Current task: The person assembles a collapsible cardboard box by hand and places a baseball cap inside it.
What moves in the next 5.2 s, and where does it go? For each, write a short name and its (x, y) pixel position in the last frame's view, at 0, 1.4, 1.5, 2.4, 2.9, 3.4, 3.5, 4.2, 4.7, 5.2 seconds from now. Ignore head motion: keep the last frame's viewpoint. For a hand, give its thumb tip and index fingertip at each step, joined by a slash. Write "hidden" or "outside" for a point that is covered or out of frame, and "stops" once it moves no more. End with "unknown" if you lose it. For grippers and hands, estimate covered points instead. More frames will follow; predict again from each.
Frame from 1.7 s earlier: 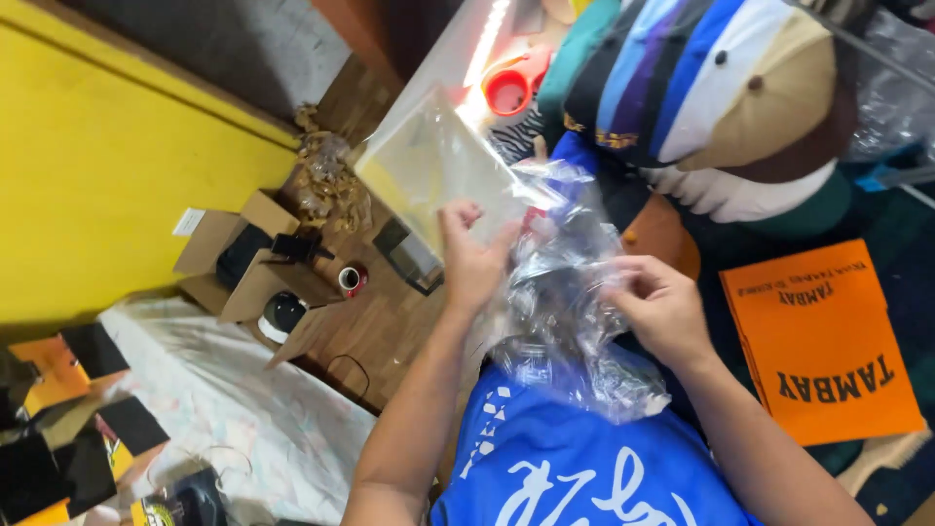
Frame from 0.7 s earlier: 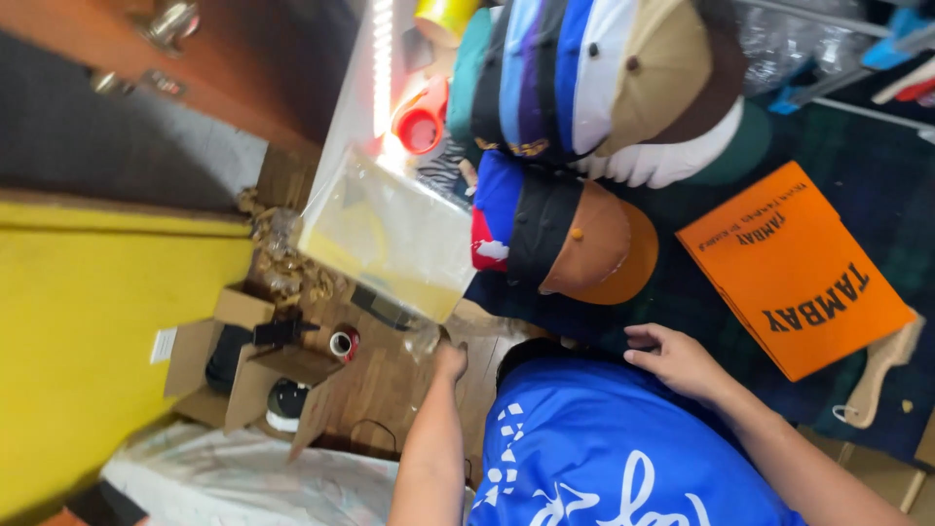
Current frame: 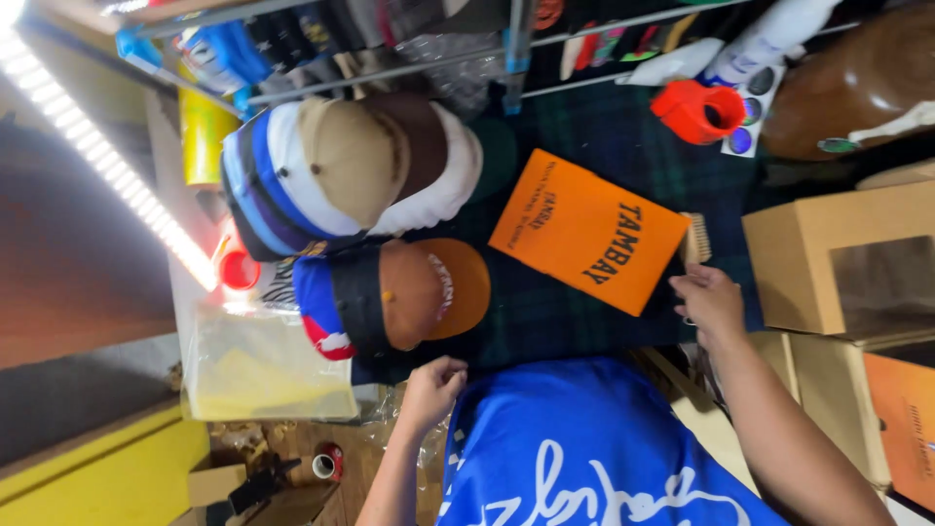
orange TAMBAY cardboard box: (589, 231) (558, 168) (532, 191) (595, 204) (639, 218) (607, 230) (604, 234) (588, 235) (582, 238) (599, 242)
left hand: (463, 379)/(468, 371) (593, 137)/(508, 14) (488, 163)/(323, 95) (559, 164)/(546, 128) (601, 132)/(595, 104) (569, 155)/(565, 141) (555, 157)/(550, 136) (570, 255)/(564, 197) (592, 289)/(538, 239) (542, 301)/(497, 231)
right hand: (673, 279)/(688, 271) (674, 240)/(655, 219) (658, 259)/(636, 234) (620, 383)/(634, 362) (789, 334)/(708, 293) (701, 333)/(699, 326) (689, 334)/(696, 336) (591, 322)/(645, 293) (608, 305)/(655, 256) (680, 297)/(738, 241)

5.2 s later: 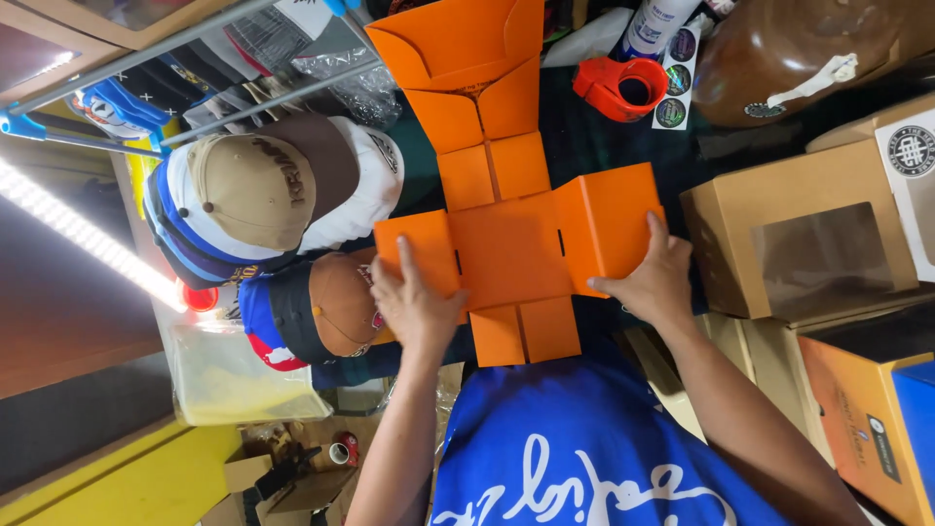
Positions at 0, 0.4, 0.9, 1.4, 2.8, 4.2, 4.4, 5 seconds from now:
orange TAMBAY cardboard box: (508, 234) (501, 243) (496, 243) (495, 249) (488, 211) (504, 227) (511, 226) (517, 225)
left hand: (459, 299)/(397, 237) (394, 309)/(388, 266) (495, 380)/(491, 303) (453, 332)/(430, 283) (546, 299)/(525, 280) (593, 299)/(557, 230) (598, 282)/(565, 220) (594, 273)/(581, 221)
right hand: (592, 282)/(653, 216) (629, 277)/(670, 216) (538, 347)/(530, 295) (541, 324)/(556, 265) (491, 179)/(493, 130) (577, 232)/(565, 226) (580, 229)/(568, 232) (665, 232)/(681, 258)

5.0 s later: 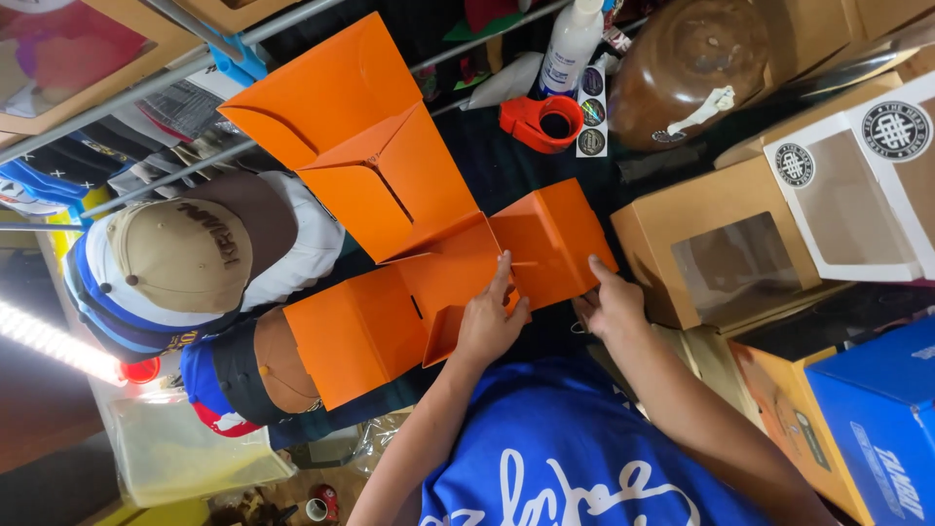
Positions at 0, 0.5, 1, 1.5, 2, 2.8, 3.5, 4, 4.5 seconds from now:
orange TAMBAY cardboard box: (446, 263) (426, 274) (413, 272) (434, 260) (431, 255) (428, 263) (424, 261) (420, 263) (429, 257)
wooden brush: (538, 293) (538, 293) (538, 293) (538, 293) (538, 293) (538, 293) (528, 240) (478, 145) (502, 166)
left hand: (521, 300)/(502, 252) (512, 304)/(499, 277) (439, 259)/(447, 262) (492, 296)/(477, 247) (509, 297)/(481, 238) (496, 298)/(482, 256) (514, 322)/(521, 311) (465, 352)/(449, 335) (432, 366)/(413, 340)
right hand: (585, 250)/(608, 270) (495, 343)/(493, 289) (473, 297)/(499, 259) (483, 274)/(501, 246) (460, 284)/(491, 266) (485, 282)/(505, 280) (545, 267)/(536, 222) (488, 172)/(481, 156) (389, 305)/(393, 281)

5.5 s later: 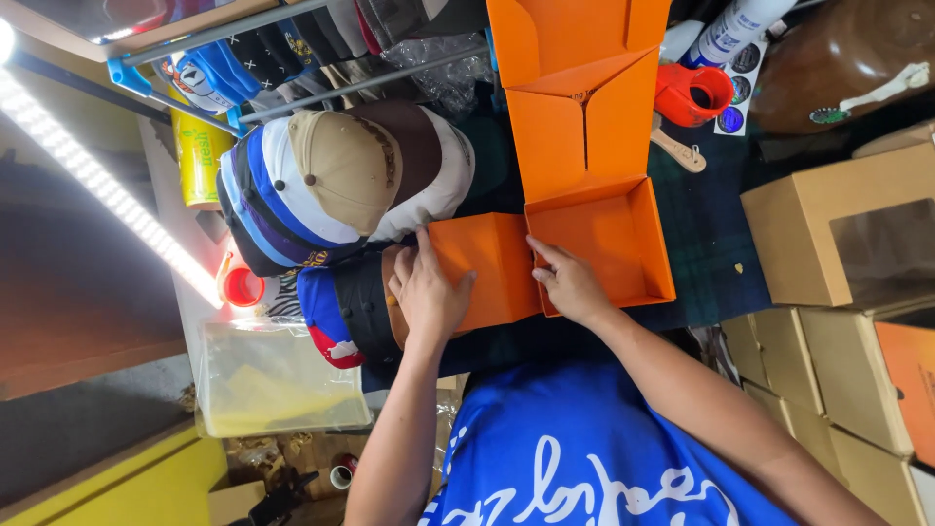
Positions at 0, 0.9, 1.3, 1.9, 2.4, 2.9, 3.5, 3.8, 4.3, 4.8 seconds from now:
orange TAMBAY cardboard box: (587, 216) (579, 205) (574, 204) (574, 215) (573, 213) (572, 215) (571, 220) (559, 226) (572, 222) (571, 226)
left hand: (475, 274)/(421, 228) (562, 261)/(545, 242) (561, 260)/(542, 241) (555, 268)/(509, 241) (550, 260)/(506, 235) (606, 318)/(515, 252) (579, 309)/(517, 259) (552, 302)/(540, 298) (563, 287)/(538, 262) (553, 278)/(523, 253)
right hand: (536, 273)/(526, 237) (592, 186)/(551, 213) (570, 203)/(572, 207) (569, 198)/(557, 217) (564, 195)/(557, 227) (586, 200)/(538, 231) (536, 236)/(520, 260) (520, 286)/(513, 259) (562, 238)/(538, 244) (556, 237)/(540, 257)

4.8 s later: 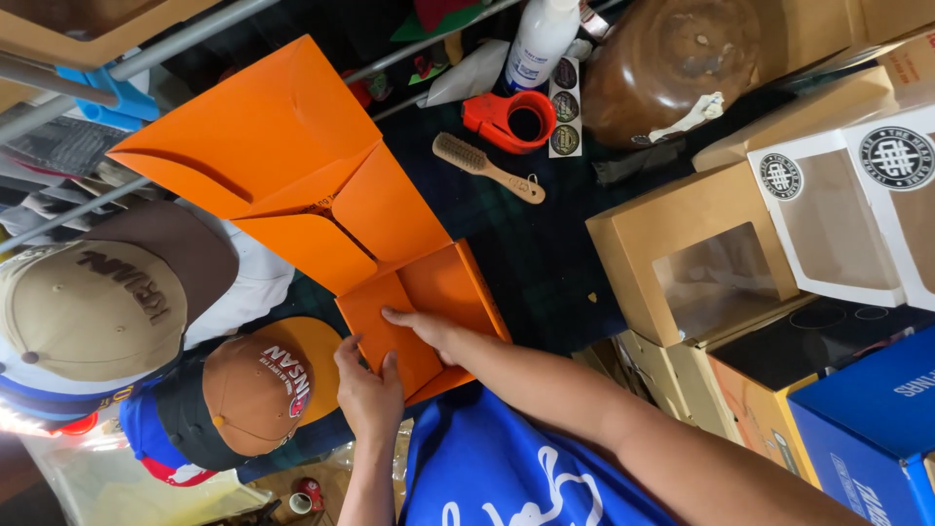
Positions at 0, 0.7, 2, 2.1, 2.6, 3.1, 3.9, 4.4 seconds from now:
orange TAMBAY cardboard box: (406, 285) (402, 279) (401, 277) (402, 277) (402, 277) (405, 282) (371, 351) (417, 363)
left hand: (390, 357)/(352, 336) (373, 342)/(371, 343) (377, 349)/(373, 336) (377, 348)/(368, 329) (379, 348)/(360, 328) (386, 325)/(316, 302) (318, 410)/(253, 330) (376, 403)/(301, 351)
right hand: (387, 307)/(388, 317) (352, 332)/(379, 309) (332, 326)/(370, 325) (356, 326)/(378, 328) (401, 348)/(391, 333) (379, 246)/(390, 220) (426, 323)/(376, 244) (460, 335)/(445, 271)

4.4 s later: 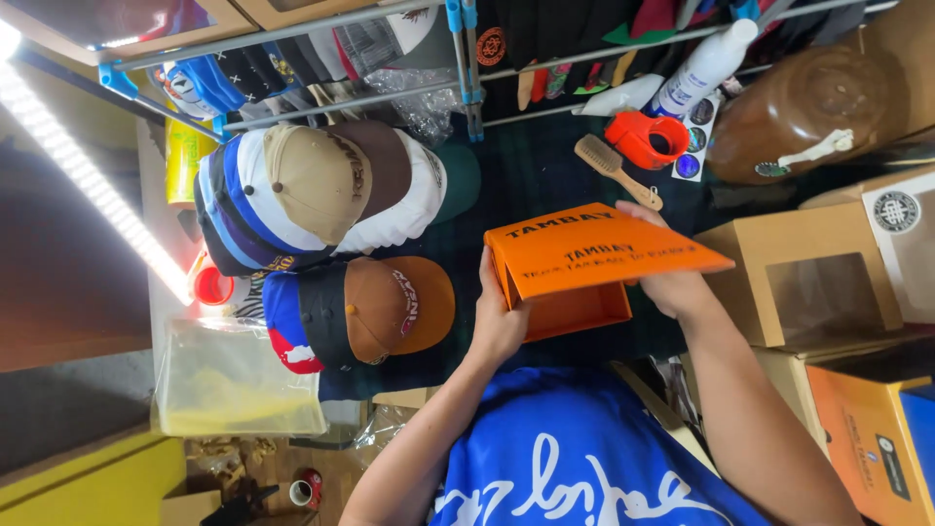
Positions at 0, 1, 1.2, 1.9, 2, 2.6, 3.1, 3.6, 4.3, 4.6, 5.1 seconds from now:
orange TAMBAY cardboard box: (577, 267) (560, 259) (554, 258) (543, 250) (542, 251) (557, 261) (550, 276) (563, 250) (538, 182) (534, 212) (539, 217)
left hand: (532, 293)/(483, 236) (512, 262)/(497, 227) (501, 296)/(491, 246) (497, 249)/(457, 225) (490, 267)/(455, 256) (507, 301)/(507, 294) (490, 310)/(503, 307) (481, 291)/(484, 264) (479, 194)/(459, 157) (466, 231)/(462, 186) (468, 239)/(461, 191)
right hand: (618, 253)/(622, 199) (601, 264)/(600, 208) (612, 268)/(591, 214) (587, 212)/(604, 177) (601, 232)/(617, 215) (617, 282)/(616, 285) (604, 302)/(616, 297) (627, 262)/(618, 250) (596, 153)/(594, 142) (599, 196)/(585, 159) (607, 214)/(593, 174)

